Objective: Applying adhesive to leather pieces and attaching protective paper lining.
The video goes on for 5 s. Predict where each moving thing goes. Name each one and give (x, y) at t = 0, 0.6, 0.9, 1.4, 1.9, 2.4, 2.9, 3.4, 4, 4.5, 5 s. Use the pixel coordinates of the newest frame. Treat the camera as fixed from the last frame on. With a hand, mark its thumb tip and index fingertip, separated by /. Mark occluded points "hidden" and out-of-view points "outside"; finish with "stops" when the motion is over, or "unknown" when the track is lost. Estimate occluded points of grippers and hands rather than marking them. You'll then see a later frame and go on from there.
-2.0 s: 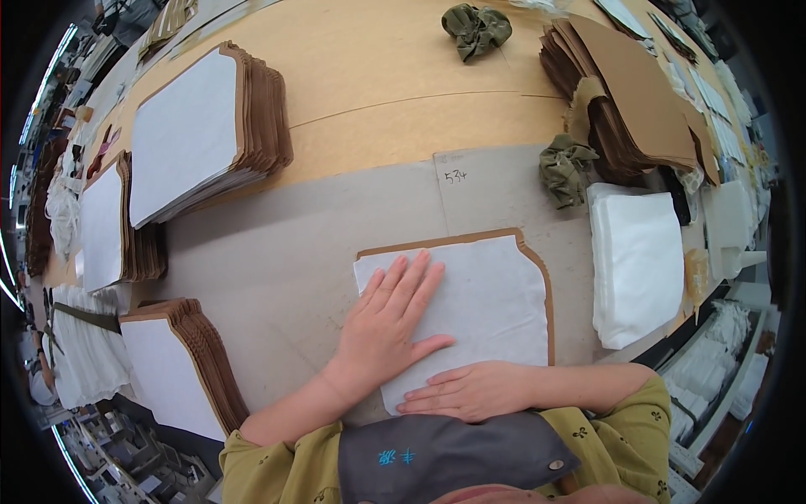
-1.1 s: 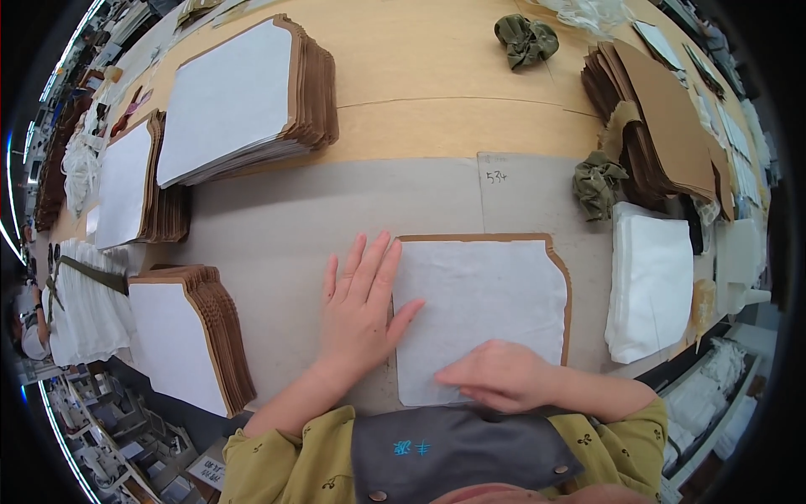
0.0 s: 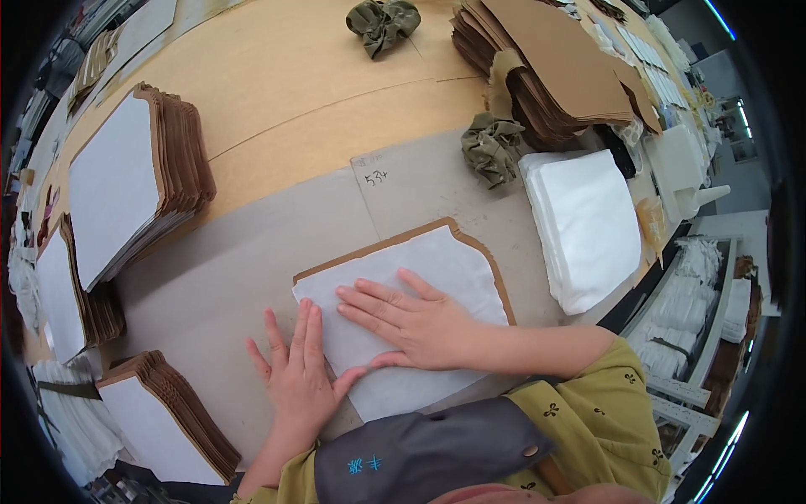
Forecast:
left hand: (364, 365)/(311, 310) (358, 363)/(312, 314) (355, 362)/(306, 308) (376, 345)/(345, 289) (366, 337)/(353, 286) (363, 331)/(352, 282) (329, 387)/(308, 351) (351, 428)/(349, 410) (369, 435)/(359, 407) (369, 436)/(353, 410) (369, 438)/(350, 413)
right hand: (373, 366)/(339, 308) (420, 310)/(423, 237) (428, 355)/(423, 290) (459, 302)/(463, 259) (449, 263)/(446, 259) (567, 330)/(571, 335) (583, 349)/(587, 341) (465, 396)/(459, 374) (403, 401)/(402, 345) (413, 369)/(413, 307) (429, 333)/(448, 263)

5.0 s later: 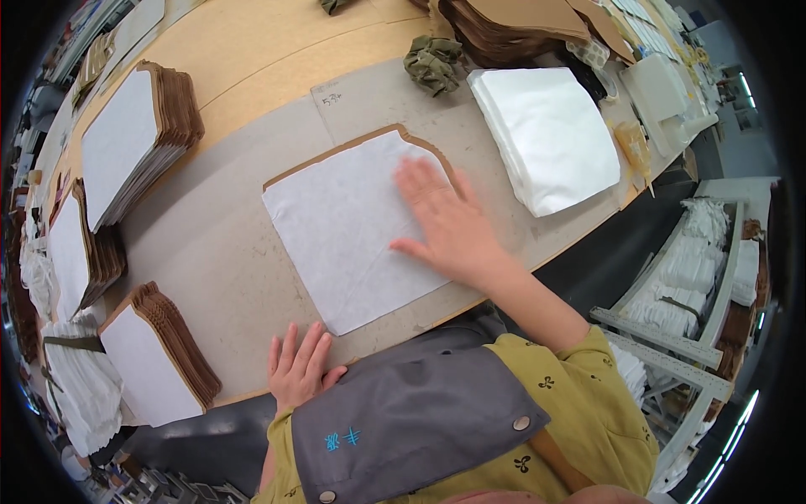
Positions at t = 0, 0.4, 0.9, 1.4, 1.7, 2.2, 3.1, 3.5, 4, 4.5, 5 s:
left hand: (345, 363)/(325, 333) (345, 366)/(323, 335) (346, 287)/(357, 270) (432, 184)/(445, 179) (428, 188)/(438, 180) (414, 198)/(429, 189) (418, 193)/(444, 178) (435, 246)/(417, 172) (482, 255)/(451, 183) (494, 270)/(473, 199) (459, 305)/(440, 233)
right hand: (393, 239)/(405, 168) (419, 191)/(436, 132) (473, 212)/(471, 190) (470, 218)/(462, 193) (464, 219)/(462, 194) (456, 222)/(463, 195) (445, 192)/(455, 193) (483, 212)/(496, 212) (506, 216)/(512, 219) (508, 215)/(514, 215) (518, 206)/(520, 207)

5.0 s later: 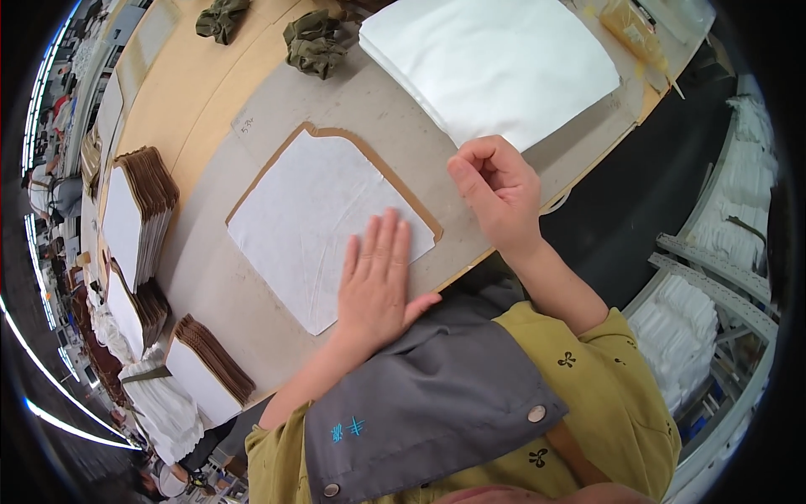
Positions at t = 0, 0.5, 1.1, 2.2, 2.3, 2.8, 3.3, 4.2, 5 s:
brown leather piece with white paper lining: (330, 227) (330, 227) (329, 222) (289, 288) (286, 291) (292, 292) (320, 246) (325, 267) (326, 265)
left hand: (435, 289)/(388, 217) (281, 224)/(247, 187) (232, 217)/(236, 208) (201, 334)/(213, 319) (199, 340)/(211, 326) (200, 339)/(215, 322) (267, 302)/(291, 301) (264, 298)/(257, 267) (246, 263)/(241, 258)
right hand: (449, 168)/(455, 168) (455, 156)/(459, 160) (428, 163)/(432, 156) (362, 193)/(355, 190) (360, 194)/(353, 192) (363, 197)/(361, 201) (349, 158)/(352, 158) (304, 196)/(299, 180) (236, 250)/(246, 244)

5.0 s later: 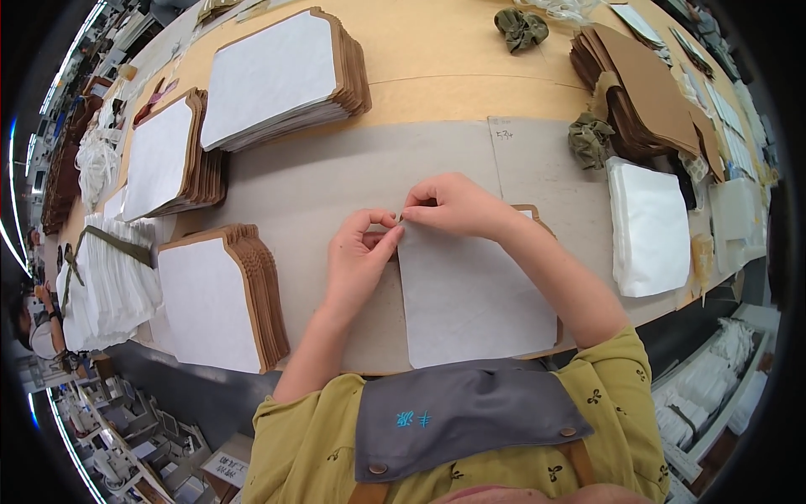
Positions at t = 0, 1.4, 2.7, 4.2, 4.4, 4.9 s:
left hand: (397, 232)/(392, 223) (404, 233)/(401, 229) (415, 256)/(393, 208) (396, 245)/(385, 204) (470, 266)/(454, 204) (491, 271)/(431, 211)
right hand: (409, 215)/(411, 216) (413, 218)/(418, 226) (449, 192)/(443, 187) (443, 303)/(436, 241) (471, 280)/(478, 218) (495, 273)/(507, 220)

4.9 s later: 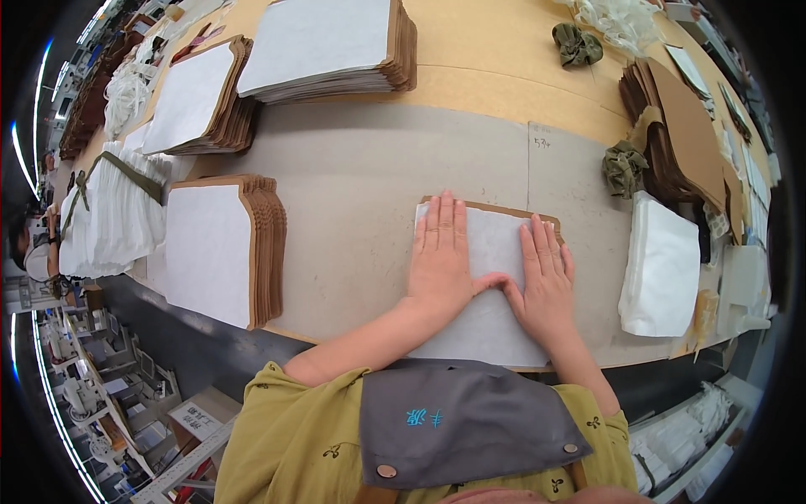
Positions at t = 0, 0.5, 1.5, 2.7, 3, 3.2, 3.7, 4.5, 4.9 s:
left hand: (501, 275)/(455, 201) (495, 297)/(472, 220) (426, 287)/(415, 233) (494, 304)/(496, 239) (424, 261)/(392, 207) (423, 250)/(402, 200) (476, 226)/(475, 198) (529, 226)/(511, 231) (524, 226)/(508, 229)
right hand: (504, 278)/(527, 227) (503, 277)/(523, 228) (438, 328)/(434, 267) (511, 313)/(542, 262) (514, 303)/(542, 254) (520, 297)/(546, 252) (548, 293)/(569, 258) (525, 239)/(533, 233) (528, 238)/(533, 235)

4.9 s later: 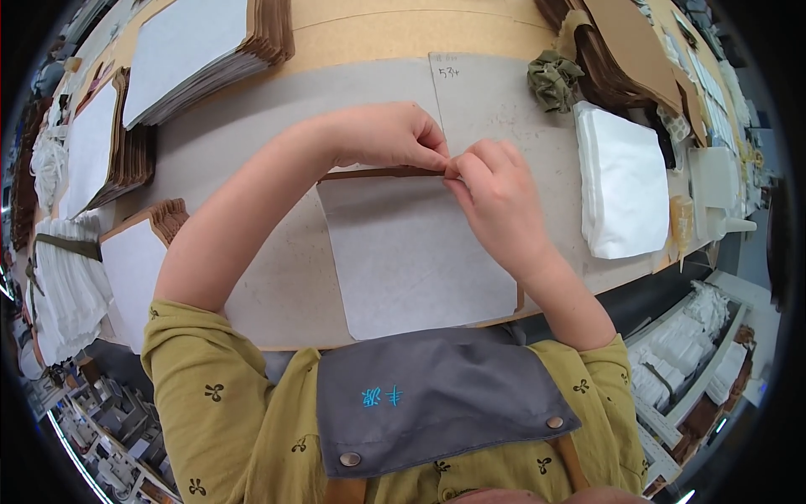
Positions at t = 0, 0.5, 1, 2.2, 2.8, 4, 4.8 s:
brown leather piece with white paper lining: (421, 252) (419, 250) (421, 251) (425, 237) stops
left hand: (447, 168)/(431, 176) (443, 167)/(430, 177) (449, 168)/(433, 179) (428, 181)/(421, 168) (434, 155)/(424, 156) (388, 173)/(389, 130) (400, 253)/(430, 219)
right hand: (455, 180)/(460, 176) (460, 186)/(464, 180) (456, 182)/(458, 176) (463, 189)/(468, 174) (446, 235)/(445, 216) (451, 194)/(453, 159) (426, 169)/(431, 163)

